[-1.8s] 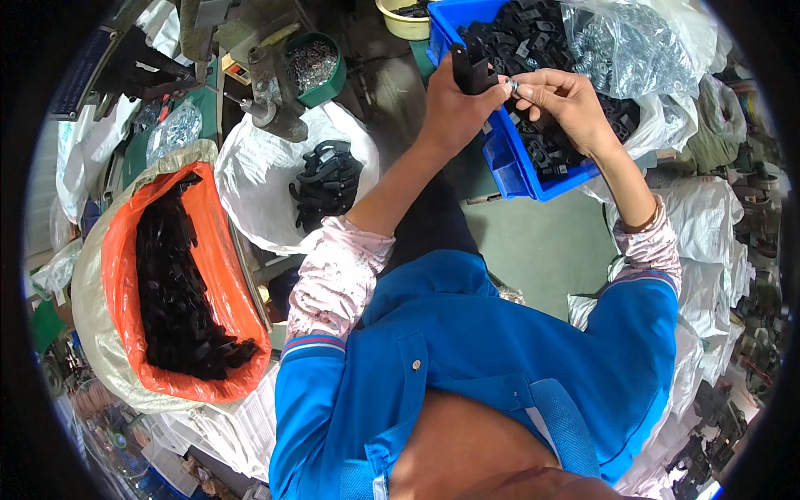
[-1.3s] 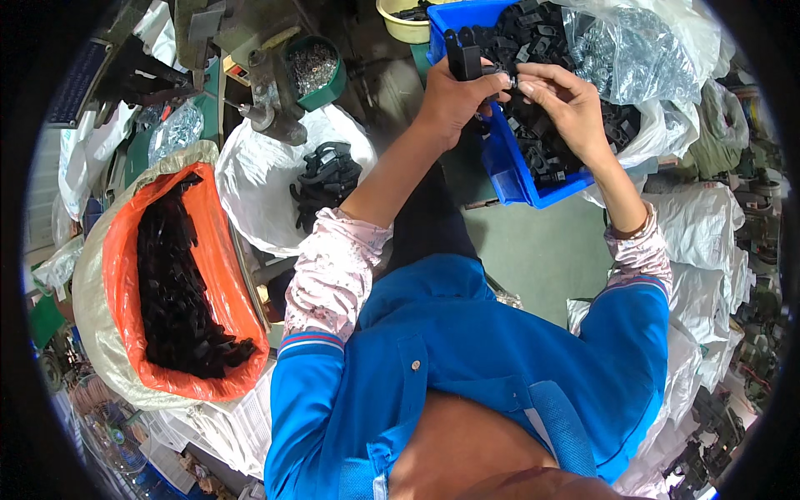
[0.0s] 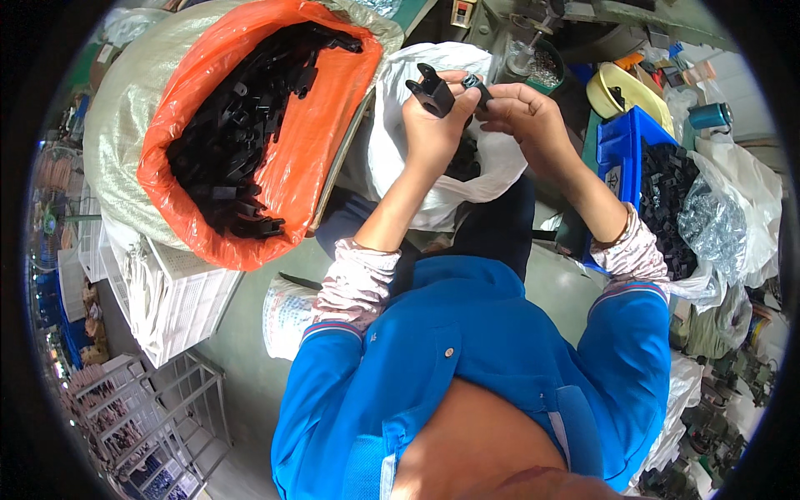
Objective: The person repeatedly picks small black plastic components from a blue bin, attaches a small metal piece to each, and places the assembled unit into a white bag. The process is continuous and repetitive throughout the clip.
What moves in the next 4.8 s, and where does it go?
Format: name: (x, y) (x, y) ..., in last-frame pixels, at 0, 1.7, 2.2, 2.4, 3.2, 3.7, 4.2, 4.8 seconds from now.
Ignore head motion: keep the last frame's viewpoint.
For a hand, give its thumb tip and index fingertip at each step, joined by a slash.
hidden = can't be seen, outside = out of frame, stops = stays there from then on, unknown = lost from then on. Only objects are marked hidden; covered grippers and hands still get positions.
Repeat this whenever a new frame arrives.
curved black plastic handle: (435, 97) (451, 123) (475, 160) (479, 162) (486, 166) (510, 134) (463, 153) (510, 105)
small metal spring: (470, 82) (505, 103) (503, 124) (506, 129) hidden hidden hidden hidden
small black plastic block: (481, 95) (523, 100) (516, 109) (519, 113) (511, 125) (527, 124) (467, 144) hidden
short black plastic lever: hidden hidden hidden hidden hidden hidden (602, 96) (622, 83)
left hand: (475, 95)/(462, 80) (469, 111)/(469, 110) (496, 156)/(503, 133) (499, 159)/(507, 136) (510, 151)/(510, 131) (515, 148)/(503, 141) (469, 156)/(453, 158) (512, 115)/(497, 113)
right hand: (497, 103)/(487, 93) (542, 98)/(525, 88) (534, 101)/(524, 92) (533, 104)/(525, 98) (524, 125)/(518, 119) (574, 113)/(564, 101) (615, 94)/(607, 88) (635, 95)/(630, 78)

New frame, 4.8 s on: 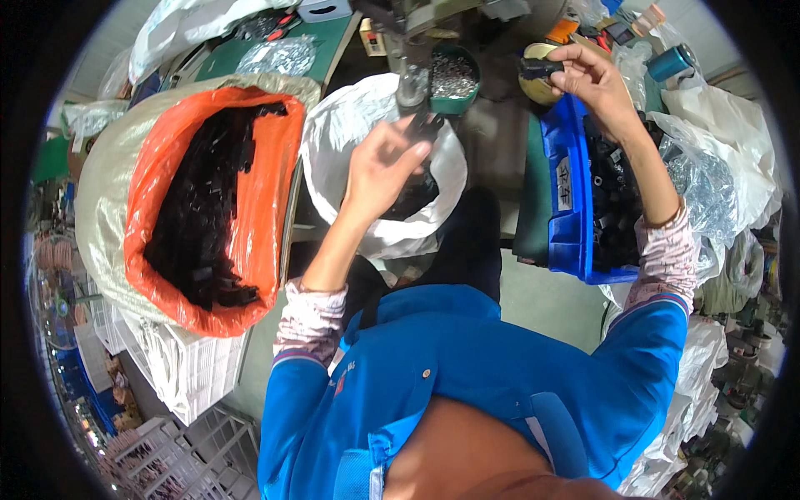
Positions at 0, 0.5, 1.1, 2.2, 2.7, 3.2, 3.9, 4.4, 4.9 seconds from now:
curved black plastic handle: (416, 137) (390, 144) (388, 106) (386, 71) (380, 84) (379, 84) (379, 89) (382, 157) hidden
short black plastic lever: (540, 67) (446, 108) (432, 91) (425, 57) (430, 60) (427, 67) (428, 71) (405, 144) hidden
left hand: (421, 148)/(404, 151) (408, 156)/(386, 158) (397, 121)/(370, 129) (396, 84)/(361, 75) (389, 100)/(368, 87) (385, 98)/(371, 83) (385, 106)/(371, 93) (378, 165)/(373, 139) (201, 183)/(203, 169)
right hand: (557, 76)/(548, 58) (457, 116)/(447, 100) (429, 103)/(425, 83) (426, 61)/(427, 52) (427, 68)/(426, 60) (448, 75)/(449, 58) (448, 75)/(448, 57) (458, 64)/(458, 53) (467, 57)/(465, 49)

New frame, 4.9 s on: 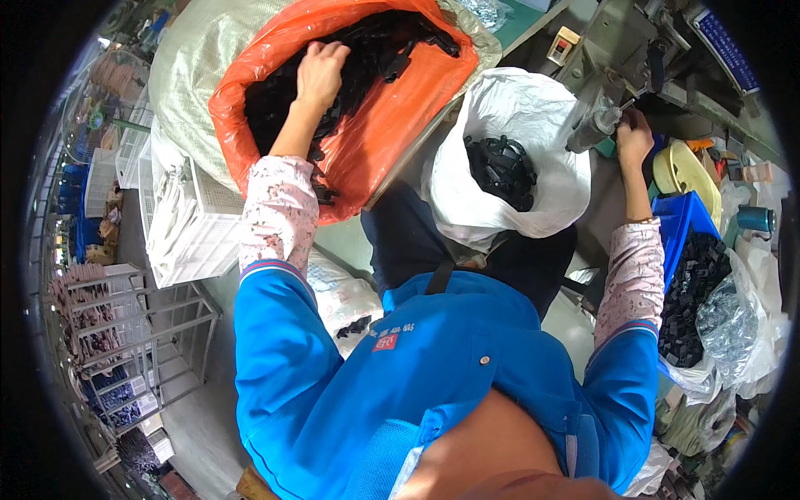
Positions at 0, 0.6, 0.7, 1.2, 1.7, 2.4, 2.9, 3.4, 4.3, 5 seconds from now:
curved black plastic handle: hidden (371, 95) (366, 108) (368, 123) (509, 194) (589, 248) (653, 260) (660, 272) (654, 276) (629, 221)
small metal spring: hidden hidden hidden hidden hidden hidden (665, 284) (673, 295) hidden (656, 239)
left hand: (336, 64)/(346, 53) (359, 125)/(364, 113) (349, 130)/(349, 115) (377, 171)/(370, 144) (511, 207)/(519, 161) (603, 260)/(604, 254) (660, 287)/(663, 276) (674, 291)/(674, 284) (668, 294)/(666, 287) (649, 237)/(649, 228)
right hand: (626, 115)/(627, 107) (640, 124)/(641, 115) (640, 120)/(642, 111) (631, 104)/(631, 96) (664, 252)/(668, 244) (668, 284)/(672, 266) (670, 292)/(665, 285) (673, 301)/(676, 290) (676, 294)/(683, 287) (683, 277)/(682, 260)

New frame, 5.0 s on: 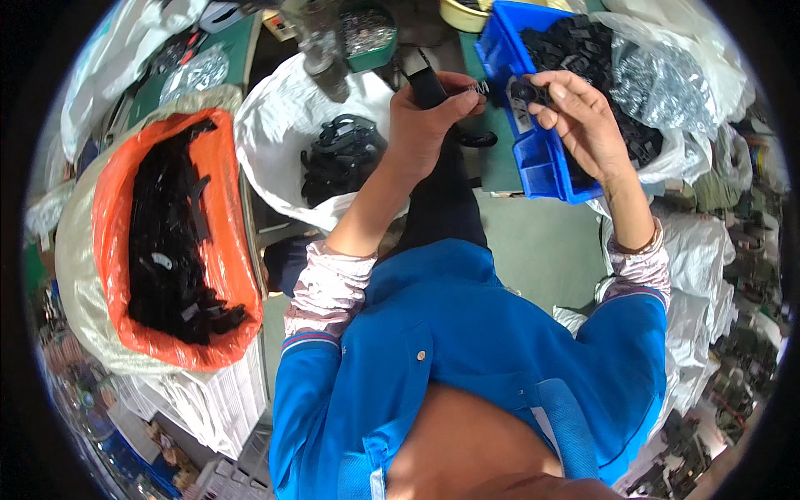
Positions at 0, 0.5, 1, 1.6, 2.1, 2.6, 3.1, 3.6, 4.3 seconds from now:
curved black plastic handle: (436, 102) (334, 131) (325, 131) (350, 175) (370, 172) (374, 173) (376, 170) (380, 125) (345, 157)
small metal spring: (481, 87) (368, 110) (356, 108) (375, 84) (385, 113) (390, 115) hidden hidden hidden
small black plastic block: (530, 94) (397, 104) (378, 97) (393, 70) (397, 90) (400, 94) (393, 111) (397, 98) (346, 134)
left hand: (470, 94)/(466, 84) (369, 121)/(361, 110) (354, 112)/(350, 108) (360, 142)/(369, 110) (383, 150)/(387, 116) (385, 148)/(387, 116) (388, 142)/(391, 116) (399, 127)/(381, 128) (351, 145)/(339, 157)
right hand: (551, 89)/(535, 75) (414, 115)/(394, 96) (396, 99)/(382, 81) (415, 56)/(402, 50) (407, 77)/(396, 71) (411, 81)/(400, 74) (402, 94)/(397, 90) (419, 98)/(407, 92) outside

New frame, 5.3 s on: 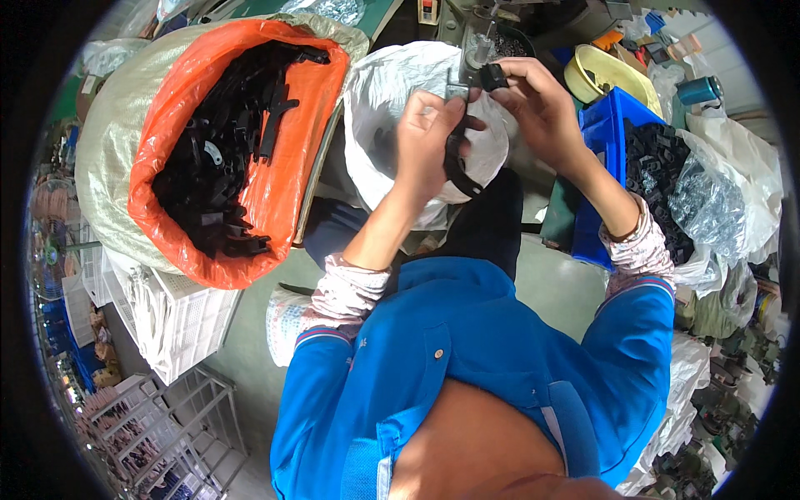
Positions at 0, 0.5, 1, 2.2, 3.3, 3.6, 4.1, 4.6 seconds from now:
curved black plastic handle: (455, 140) (448, 107) (451, 78) (451, 39) (448, 62) hidden hidden hidden
short black plastic lever: (492, 77) (507, 81) (500, 68) (497, 36) (498, 44) hidden hidden hidden
curved black plastic handle: (272, 122) (272, 122) (272, 122) (272, 122) (272, 122) (277, 110) (311, 135) (428, 145)
left hand: (454, 101)/(443, 108) (463, 120)/(446, 117) (454, 95)/(452, 80) (457, 51)/(435, 42) (458, 80)/(449, 65) (292, 120)/(272, 111) (320, 137)/(317, 111) (412, 146)/(422, 119)
right hand: (495, 99)/(488, 72) (516, 94)/(509, 73) (501, 77)/(492, 58) (501, 38)/(493, 30) (513, 48)/(514, 37) (516, 41)/(516, 30) (497, 28)/(492, 21) (591, 129)/(591, 117)

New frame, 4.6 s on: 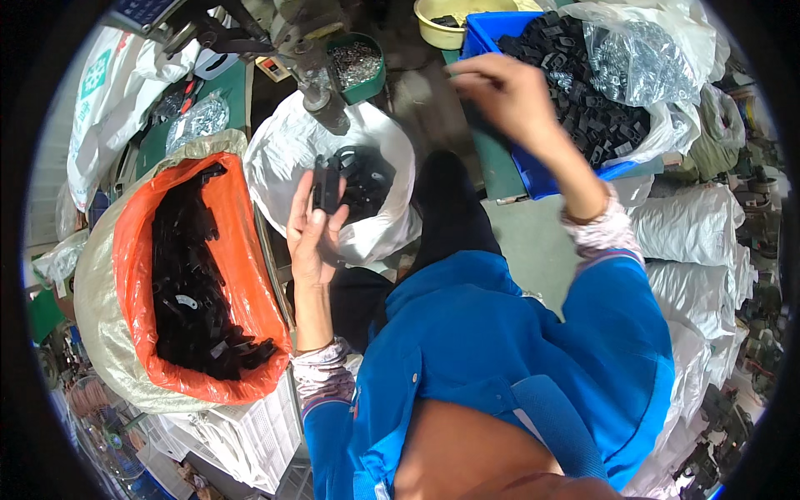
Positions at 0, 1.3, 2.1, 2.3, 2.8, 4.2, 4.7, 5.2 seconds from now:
curved black plastic handle: (326, 200) (458, 166) (430, 140) (420, 148) (381, 173) (286, 202) (301, 220) (321, 232)
small black plastic block: hidden (488, 154) (468, 138) (449, 142) (403, 145) (331, 161) (328, 123) (317, 140)
small metal spring: hidden hidden (486, 118) (458, 135) (405, 141) (317, 174) (316, 134) (317, 165)
left hand: (317, 208)/(316, 174) (481, 150)/(488, 135) (470, 152)/(460, 130) (457, 156)/(445, 134) (411, 159)/(393, 144) (319, 177)/(317, 178) (304, 195)/(307, 184) (326, 201)/(325, 173)
right hand: (464, 77)/(457, 65) (559, 120)/(543, 107) (497, 108)/(496, 110) (461, 127)/(467, 130) (408, 137)/(411, 139) (344, 156)/(332, 145) (338, 112)/(325, 110) (321, 122)/(314, 120)

